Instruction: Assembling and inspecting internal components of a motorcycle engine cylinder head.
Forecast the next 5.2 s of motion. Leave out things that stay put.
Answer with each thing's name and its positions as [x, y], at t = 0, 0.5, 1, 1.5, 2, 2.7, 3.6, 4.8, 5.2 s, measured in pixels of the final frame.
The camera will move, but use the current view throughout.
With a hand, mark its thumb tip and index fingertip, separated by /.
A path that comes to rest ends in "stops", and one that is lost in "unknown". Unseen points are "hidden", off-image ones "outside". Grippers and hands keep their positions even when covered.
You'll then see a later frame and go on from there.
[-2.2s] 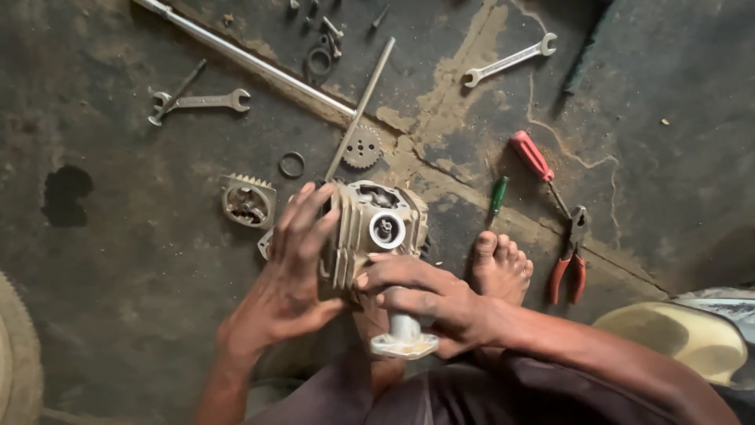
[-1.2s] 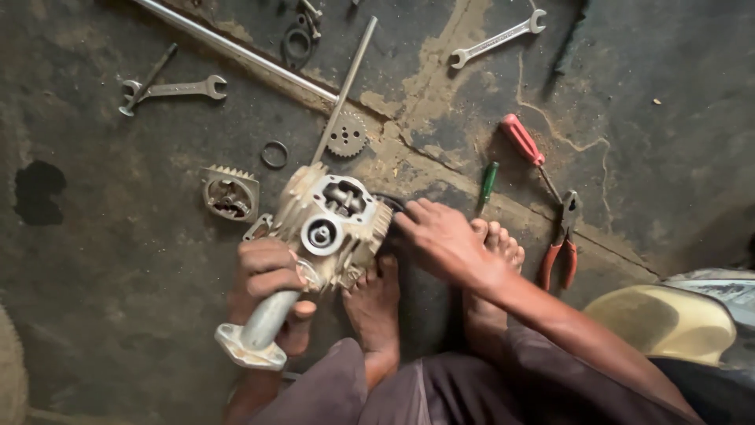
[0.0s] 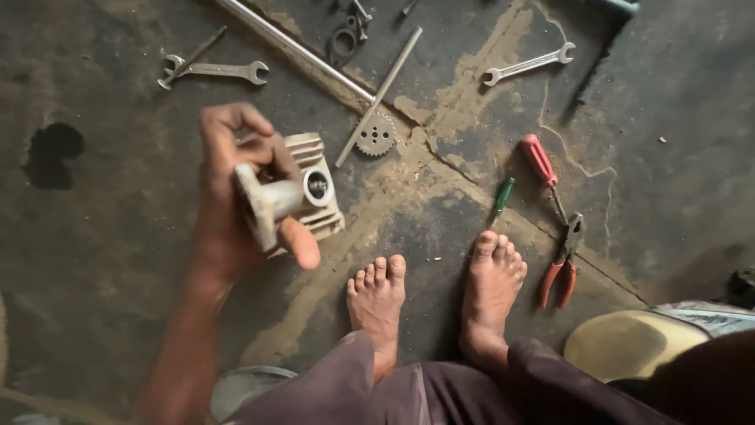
finned metal cylinder head with intake pipe: [297, 195] [284, 184] [278, 201] [226, 196] [209, 188] [258, 217] [318, 234] [203, 244] [206, 228]
dark grey cloth rag: hidden [517, 158] [379, 240] hidden hidden [489, 128] [713, 62] [481, 125] [338, 205]
left hand: [321, 247]/[256, 141] [285, 243]/[253, 129] [306, 235]/[256, 139] [286, 251]/[161, 58] [284, 245]/[175, 47] [186, 189]/[231, 148] [336, 253]/[326, 231] [268, 335]/[197, 181] [262, 317]/[208, 166]
right hand: [449, 245]/[452, 231] [482, 249]/[489, 233] [436, 251]/[413, 230] [346, 294]/[344, 287] [448, 235]/[447, 224] [516, 164]/[530, 91] [588, 136]/[589, 127] [444, 233]/[407, 207] [431, 247]/[389, 233]

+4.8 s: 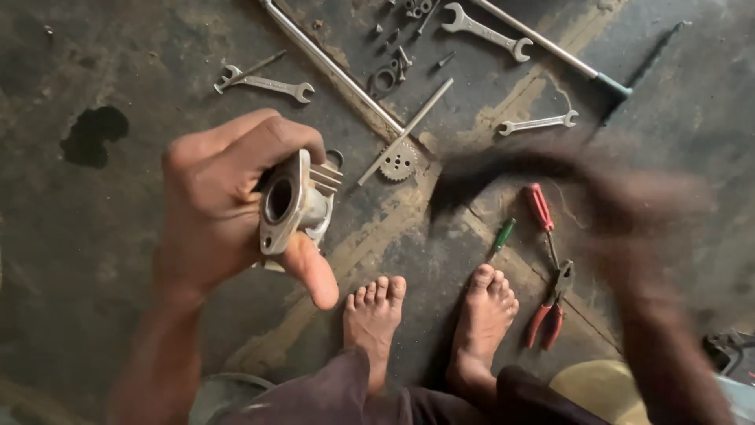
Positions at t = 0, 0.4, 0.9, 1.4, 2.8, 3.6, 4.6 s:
finned metal cylinder head with intake pipe: [307, 207] [306, 196] [315, 190] [295, 182] [338, 237] [373, 290] [363, 275]
dark grey cloth rag: [507, 168] [363, 216] hidden hidden [420, 241] [410, 238] [399, 243]
left hand: [345, 294]/[309, 155] [337, 280]/[316, 146] [328, 269]/[319, 133] [263, 176]/[271, 91] [201, 294]/[271, 197] [232, 373]/[325, 268] [251, 335]/[312, 236]
right hand: [457, 257]/[428, 228] [441, 270]/[405, 250] [514, 229]/[475, 201] [457, 296]/[445, 288] [405, 283]/[409, 284] [441, 244]/[426, 224] [392, 319]/[398, 275]

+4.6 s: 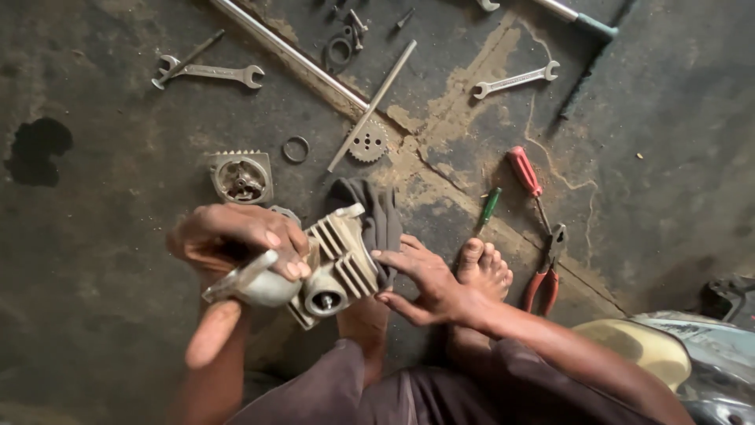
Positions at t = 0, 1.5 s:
finned metal cylinder head with intake pipe: [324, 269] [369, 225]
dark grey cloth rag: [375, 220] [424, 214]
left hand: [206, 354]/[258, 237] [235, 182]/[294, 172]
right hand: [379, 298]/[376, 254] [404, 246]/[415, 201]

